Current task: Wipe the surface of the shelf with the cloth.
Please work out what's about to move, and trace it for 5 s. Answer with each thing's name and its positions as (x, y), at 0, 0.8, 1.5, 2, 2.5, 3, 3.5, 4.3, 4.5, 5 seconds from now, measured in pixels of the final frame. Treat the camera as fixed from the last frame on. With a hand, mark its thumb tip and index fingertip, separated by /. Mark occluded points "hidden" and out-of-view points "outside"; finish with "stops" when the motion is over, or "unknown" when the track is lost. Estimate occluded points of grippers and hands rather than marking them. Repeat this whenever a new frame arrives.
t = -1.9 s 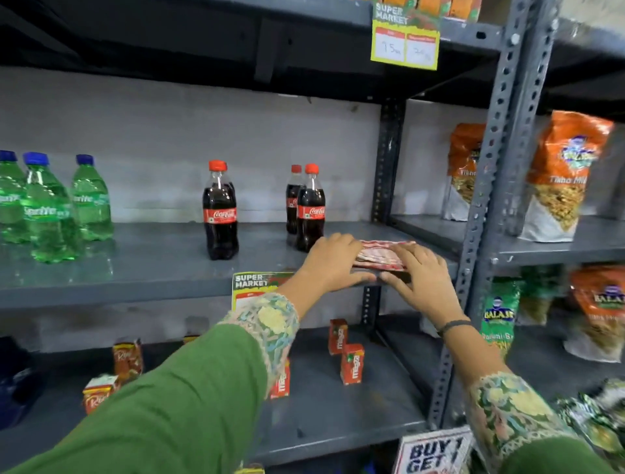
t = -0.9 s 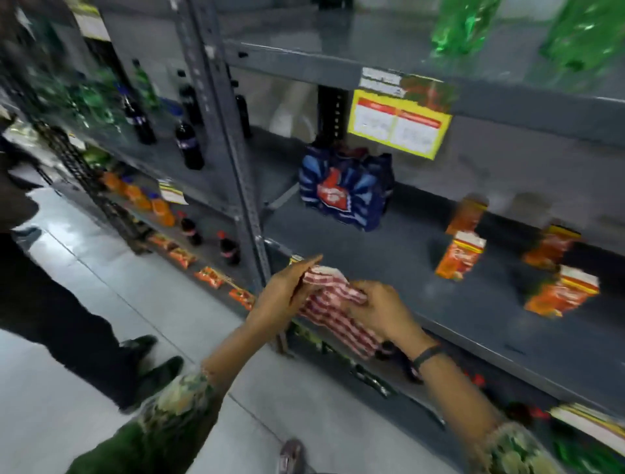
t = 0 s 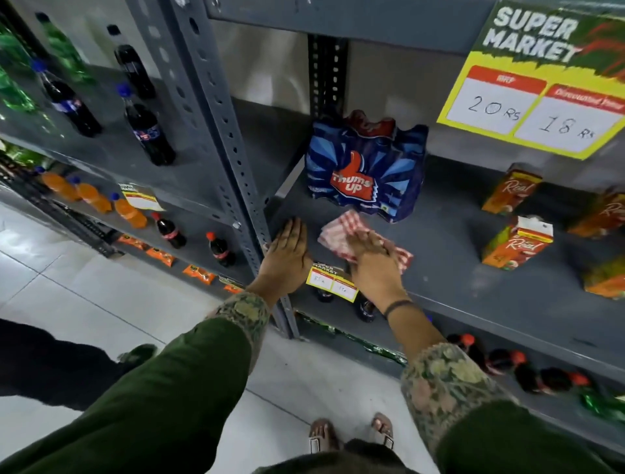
red and white checked cloth: (361, 242) (400, 250) (560, 328) (620, 329) outside outside outside outside outside outside
left hand: (307, 251)/(299, 225) (316, 251)/(302, 226) (420, 266)/(401, 236) (444, 283)/(422, 251) (446, 282)/(425, 252) (446, 283)/(426, 252) (476, 297)/(455, 263) (582, 329)/(544, 292) (578, 327)/(540, 290) (580, 327)/(546, 290)
right hand: (353, 260)/(349, 229) (386, 267)/(387, 241) (575, 352)/(547, 308) (614, 347)/(598, 312) outside (607, 375)/(590, 337) (617, 361)/(600, 324) outside outside outside

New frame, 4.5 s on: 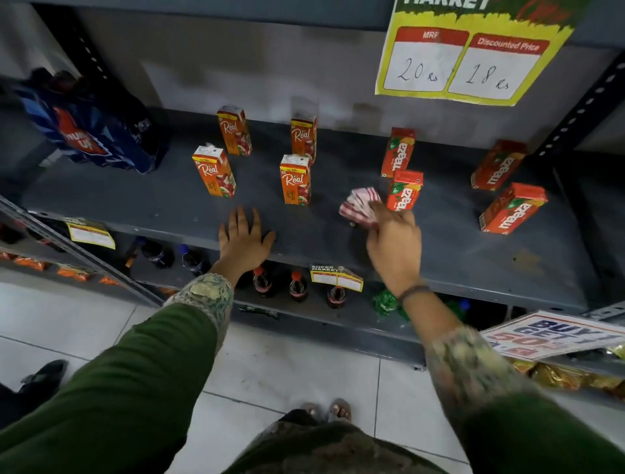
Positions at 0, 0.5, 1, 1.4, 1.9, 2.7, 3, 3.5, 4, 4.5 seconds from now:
red and white checked cloth: (367, 209) (365, 245) (341, 222) (333, 272) (460, 278) (542, 256) (539, 257) (620, 197) (548, 216) (556, 262)
left hand: (272, 231)/(253, 208) (271, 230)/(254, 207) (270, 231)/(254, 208) (271, 231)/(254, 209) (378, 250)/(361, 223) (409, 247)/(387, 222) (411, 246)/(389, 222) stops
right hand: (381, 231)/(374, 205) (385, 270)/(375, 234) (354, 232)/(353, 219) (355, 270)/(335, 253) (490, 285)/(459, 259) (539, 276)/(532, 254) (536, 278)/(529, 249) (621, 211)/outside (522, 200)/(524, 181) (535, 263)/(555, 238)

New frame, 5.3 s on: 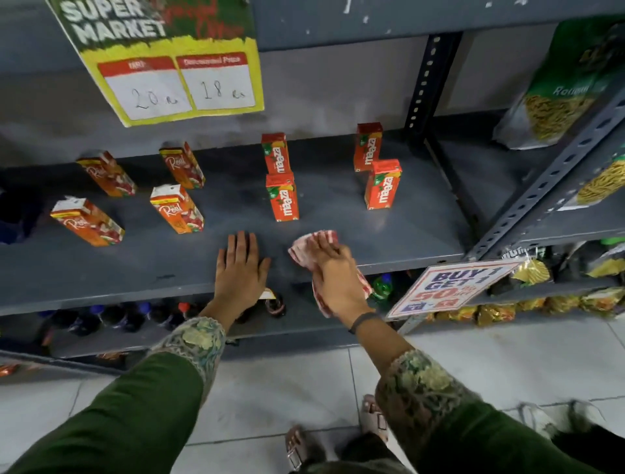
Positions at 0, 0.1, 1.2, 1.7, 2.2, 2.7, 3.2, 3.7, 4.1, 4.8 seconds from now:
red and white checked cloth: (324, 262) (352, 244) (338, 228) (297, 248) (239, 257) (249, 207) (226, 181) (234, 238) (268, 235) (135, 216)
left hand: (265, 259)/(247, 234) (266, 258)/(249, 234) (267, 257)/(251, 239) (213, 265)/(192, 247) (151, 271)/(141, 252) (150, 271)/(146, 248) (150, 271)/(144, 245) (151, 272)/(147, 251) (109, 280)/(95, 260) (49, 277)/(41, 256)
right hand: (327, 269)/(317, 236) (350, 257)/(351, 224) (322, 241)/(325, 215) (280, 261)/(291, 236) (235, 274)/(225, 246) (244, 212)/(246, 184) (220, 182)/(221, 169) (237, 247)/(217, 221) (270, 246)/(270, 220) (132, 221)/(127, 196)

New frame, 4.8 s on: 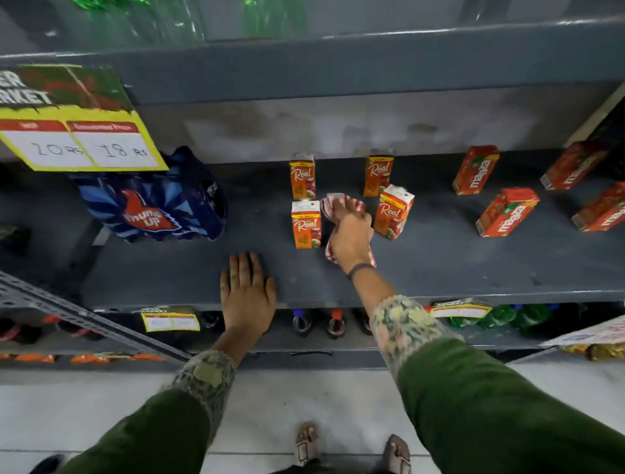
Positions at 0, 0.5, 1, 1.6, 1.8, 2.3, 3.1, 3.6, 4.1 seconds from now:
red and white checked cloth: (346, 221) (361, 277) (433, 271) (477, 259) (452, 270) (407, 265) (267, 268) (266, 216) (198, 287)
left hand: (269, 276)/(249, 253) (272, 281)/(259, 258) (390, 199)/(412, 172) (397, 210)/(394, 187) (398, 215)/(395, 191) (319, 254)/(317, 243) (172, 288)/(152, 263) (162, 289)/(156, 264) (154, 288)/(157, 263)
right hand: (346, 225)/(338, 200) (368, 290)/(342, 258) (439, 294)/(421, 257) (480, 279)/(461, 244) (456, 291)/(437, 253) (400, 281)/(400, 246) (260, 276)/(248, 246) (254, 220)/(271, 196) (200, 296)/(174, 269)

